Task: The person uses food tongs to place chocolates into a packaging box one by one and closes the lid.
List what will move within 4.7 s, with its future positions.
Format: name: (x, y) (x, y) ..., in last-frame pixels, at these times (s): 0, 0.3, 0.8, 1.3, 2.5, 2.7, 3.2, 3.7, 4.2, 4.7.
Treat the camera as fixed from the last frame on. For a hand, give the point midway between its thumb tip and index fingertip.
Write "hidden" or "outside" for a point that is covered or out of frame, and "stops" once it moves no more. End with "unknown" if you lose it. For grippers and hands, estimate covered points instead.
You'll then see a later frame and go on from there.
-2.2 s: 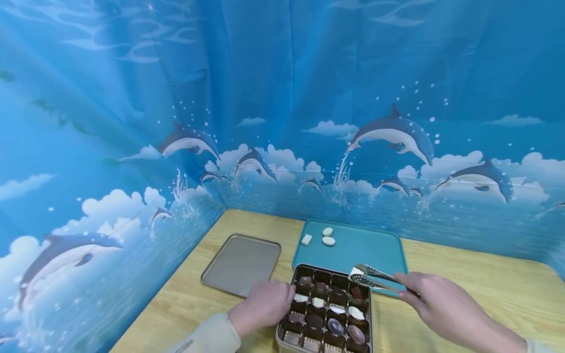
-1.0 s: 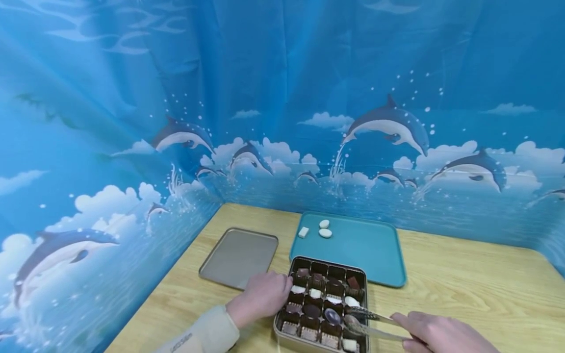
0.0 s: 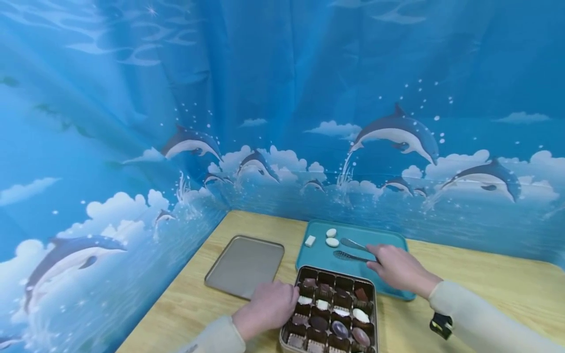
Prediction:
metal food tongs: (357, 252) (353, 248) (348, 247) (354, 246) (372, 319) (371, 335) (366, 344) (372, 285) (356, 249) (352, 242)
oval white chocolate: (332, 242) (332, 242) (332, 243) (337, 243) (342, 311) (341, 327) outside stops
right hand: (365, 257) (360, 253) (356, 253) (362, 252) (389, 326) (388, 343) outside (383, 294) (367, 254) (359, 247)

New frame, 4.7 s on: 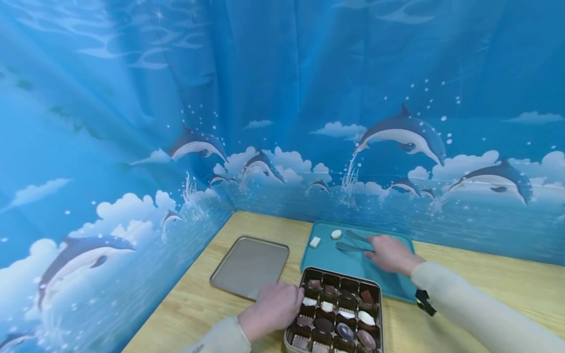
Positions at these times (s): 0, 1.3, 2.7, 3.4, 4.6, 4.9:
metal food tongs: (358, 243) (357, 240) (345, 339) (349, 271) (332, 243) (331, 242)
oval white chocolate: (336, 234) (341, 238) (319, 348) stops
right hand: (364, 248) (364, 247) (360, 347) (358, 275) (337, 248) (336, 247)

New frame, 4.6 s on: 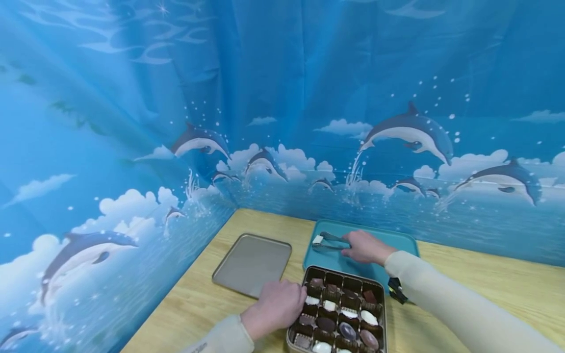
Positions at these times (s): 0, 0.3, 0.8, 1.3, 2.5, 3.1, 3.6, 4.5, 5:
metal food tongs: (335, 242) (334, 241) (336, 240) (344, 265) (333, 331) (387, 281) (398, 274) (404, 278) (411, 281)
rectangular white chocolate: (318, 240) (318, 240) (319, 238) (321, 259) (301, 339) stops
left hand: (299, 297) (299, 297) (299, 297) (299, 298) (300, 297) (300, 298) (300, 299) (289, 284) (273, 290)
right hand: (340, 248) (339, 246) (343, 245) (354, 266) (345, 334) (397, 289) (409, 281) (411, 283) (409, 294)

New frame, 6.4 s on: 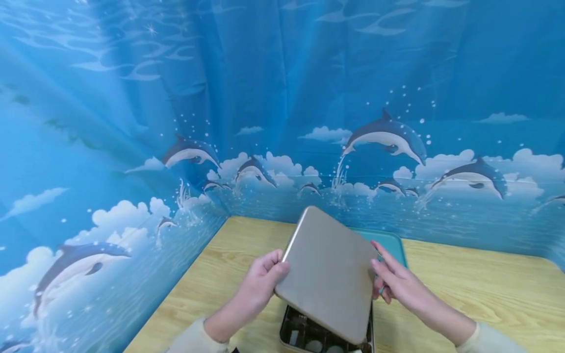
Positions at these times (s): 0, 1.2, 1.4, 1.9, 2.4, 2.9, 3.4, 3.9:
square metal box lid: (328, 274) (331, 310) stops
left hand: (290, 269) (284, 321) (285, 323) (287, 327) (298, 276) (301, 269) stops
right hand: (370, 251) (358, 278) (357, 280) (357, 278) (365, 287) stops

